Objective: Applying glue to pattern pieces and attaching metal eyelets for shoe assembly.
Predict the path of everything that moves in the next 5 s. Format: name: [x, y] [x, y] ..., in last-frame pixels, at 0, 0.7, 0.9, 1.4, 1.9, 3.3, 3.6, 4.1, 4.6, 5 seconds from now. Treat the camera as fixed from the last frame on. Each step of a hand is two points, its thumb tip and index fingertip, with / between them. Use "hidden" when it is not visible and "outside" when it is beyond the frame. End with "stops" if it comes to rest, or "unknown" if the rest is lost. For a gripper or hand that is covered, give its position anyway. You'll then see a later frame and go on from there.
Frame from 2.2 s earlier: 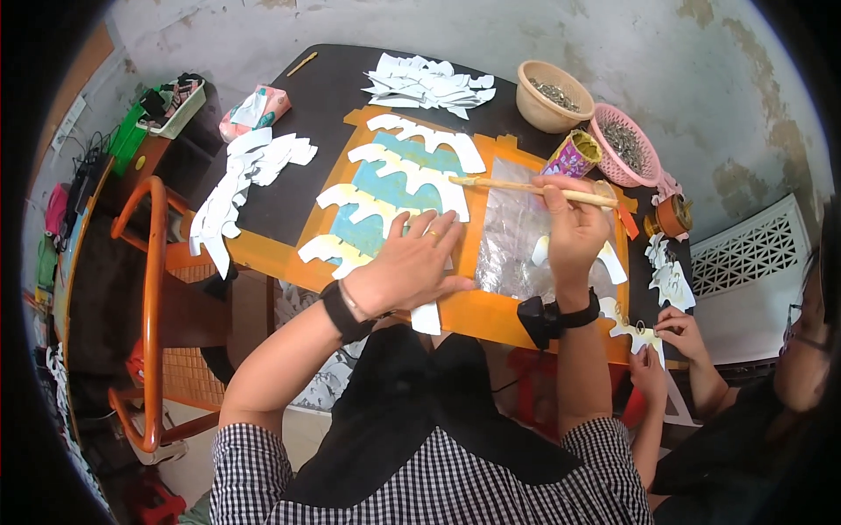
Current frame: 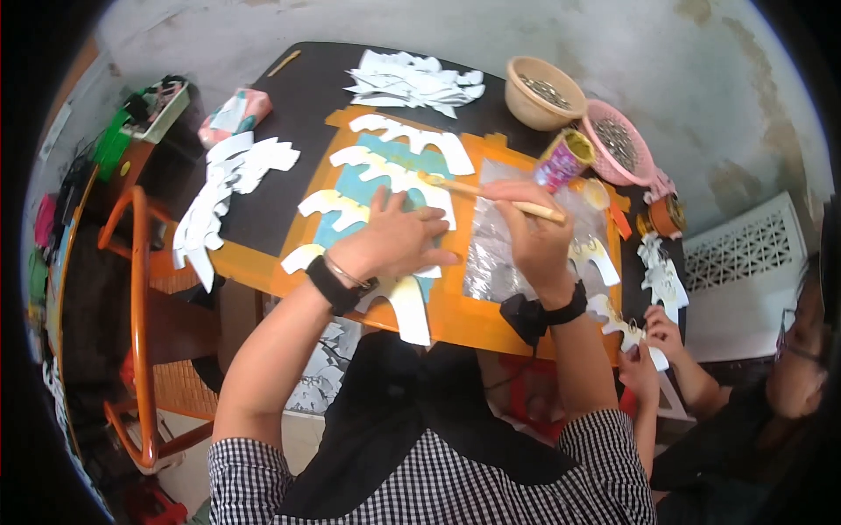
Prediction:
wooden glue brush: [497, 198] [624, 329] [622, 332] [615, 257] [505, 226] [640, 129] [659, 156] [654, 162] [441, 115] [421, 125]
left hand: [449, 262]/[435, 227] [557, 327]/[582, 294] [567, 336]/[592, 305] [549, 335]/[552, 277] [462, 269]/[438, 222] [453, 272]/[436, 226] [456, 276]/[441, 227] [351, 214]/[344, 167] [335, 192]/[331, 169] [333, 192]/[330, 171]
right hand: [488, 197]/[482, 191] [604, 356]/[627, 324] [602, 353]/[627, 331] [634, 280]/[634, 272] [515, 235]/[513, 227] [652, 114]/[649, 112] [691, 149]/[690, 146] [691, 160]/[689, 158] [460, 100]/[461, 98] [428, 114]/[429, 113]

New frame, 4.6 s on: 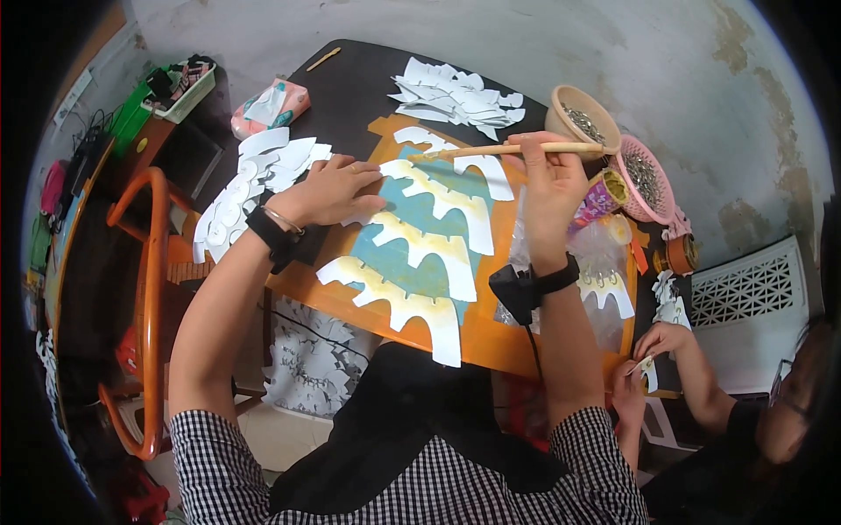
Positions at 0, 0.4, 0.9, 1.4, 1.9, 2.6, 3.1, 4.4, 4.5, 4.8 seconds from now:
wooden glue brush: [507, 150] [485, 155] [509, 179] [519, 186] [506, 196] [466, 182] [491, 182] [488, 211] stops
right hand: [529, 139]/[528, 136] [494, 147]/[494, 145] [516, 171]/[517, 166] [532, 184]/[533, 180] [509, 192]/[510, 191] [475, 184]/[476, 178] [483, 184]/[488, 179] [482, 217]/[488, 211] [484, 220]/[490, 213] [483, 224]/[493, 220]

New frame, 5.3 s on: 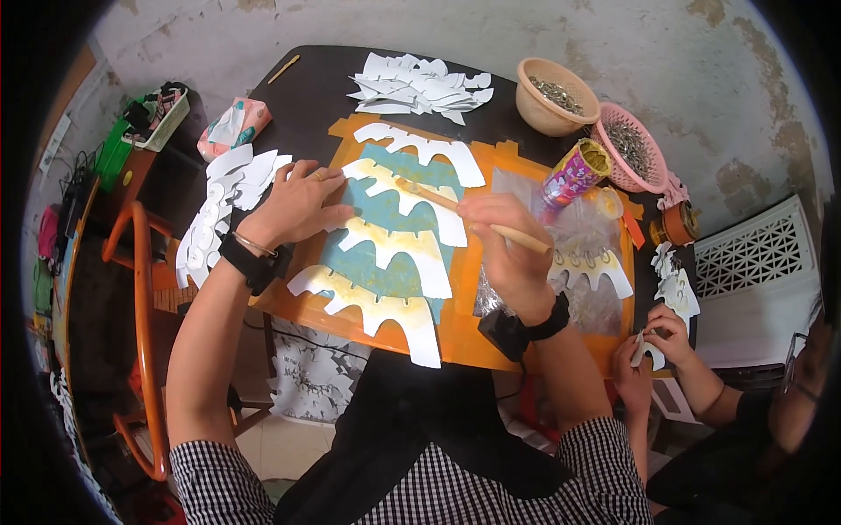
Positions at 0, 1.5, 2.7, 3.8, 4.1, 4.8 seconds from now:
wooden glue brush: [468, 214] [451, 248] [491, 253] [591, 230] [692, 199] [661, 161]
left hand: [344, 213]/[337, 182] [344, 212]/[337, 185] [346, 211]/[338, 187] [347, 193]/[334, 189] [346, 190]/[331, 183] [459, 281]/[460, 235]
right hand: [467, 225]/[472, 218] [478, 282]/[452, 278] [515, 289]/[500, 287] [609, 245]/[609, 237] [723, 221]/[726, 211] [673, 151]/[673, 147]

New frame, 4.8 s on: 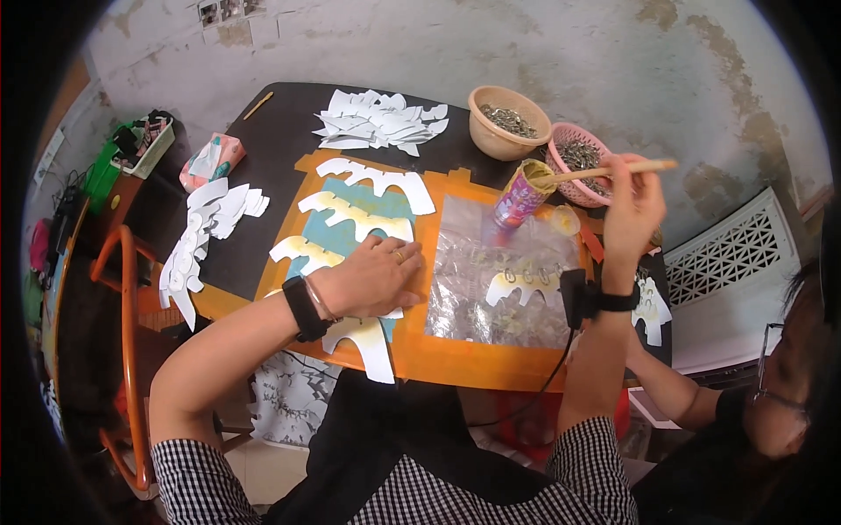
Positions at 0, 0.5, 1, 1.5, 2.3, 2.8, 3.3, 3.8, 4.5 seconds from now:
wooden glue brush: [603, 172] [617, 210] [479, 233] [465, 212] [566, 161] [625, 172] [532, 134] [409, 128] [393, 136]
left hand: [414, 302]/[416, 259] [421, 306]/[422, 261] [419, 312]/[421, 264] [422, 313]/[425, 261] [372, 270]/[383, 221] [309, 195]/[326, 171] [313, 194]/[323, 171] [320, 192]/[333, 178] [322, 191]/[335, 177]
right hand: [615, 160]/[615, 157] [662, 224]/[663, 219] [486, 231]/[490, 230] [468, 212]/[467, 206] [567, 146]/[567, 148] [649, 158]/[647, 158] [584, 128]/[577, 126] [426, 112]/[428, 112] [401, 124]/[402, 125]

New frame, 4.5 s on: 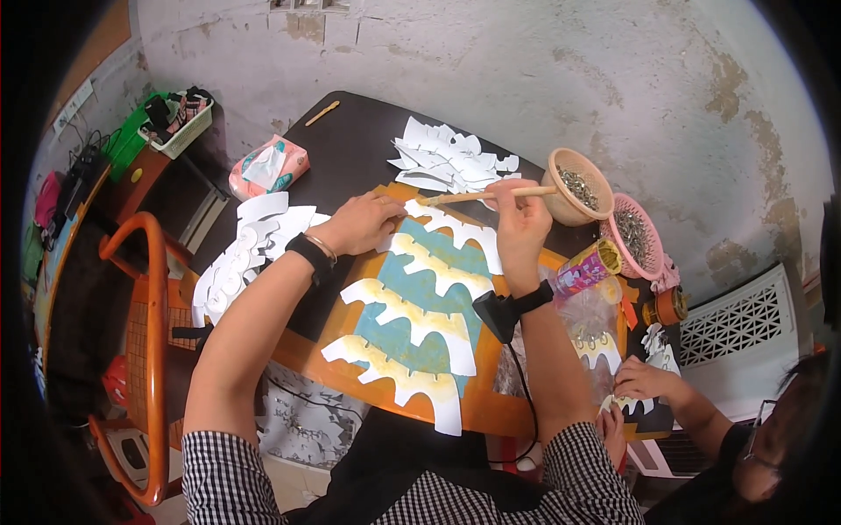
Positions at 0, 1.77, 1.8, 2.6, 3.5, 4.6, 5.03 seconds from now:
wooden glue brush: [488, 194] [481, 241] [480, 244] [479, 226] [695, 261] [686, 275] [566, 222]
right hand: [499, 184]/[498, 185] [491, 257]/[488, 249] [490, 261]/[487, 253] [476, 237]/[472, 231] [705, 255]/[706, 251] [699, 266]/[701, 263] [571, 212]/[570, 212]

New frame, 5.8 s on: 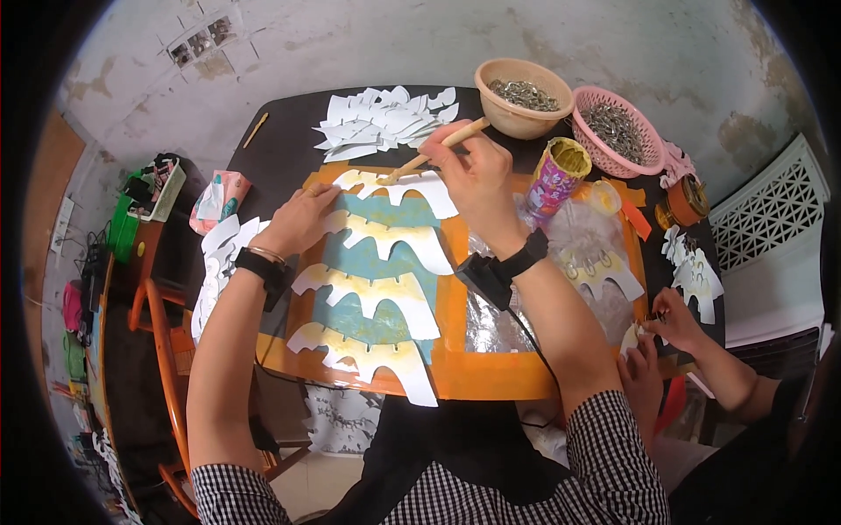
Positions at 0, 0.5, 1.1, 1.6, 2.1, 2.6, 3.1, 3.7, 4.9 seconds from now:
wooden glue brush: [438, 148] [442, 172] [414, 173] [438, 182] [451, 188] [652, 132] [626, 113] [669, 135] [448, 143]
right hand: [428, 147]/[433, 148] [437, 176]/[433, 173] [415, 179]/[412, 176] [438, 191]/[434, 186] [459, 193]/[455, 192] [661, 111]/[659, 112] [622, 87]/[626, 96] [682, 106]/[686, 110] [448, 131]/[453, 130]

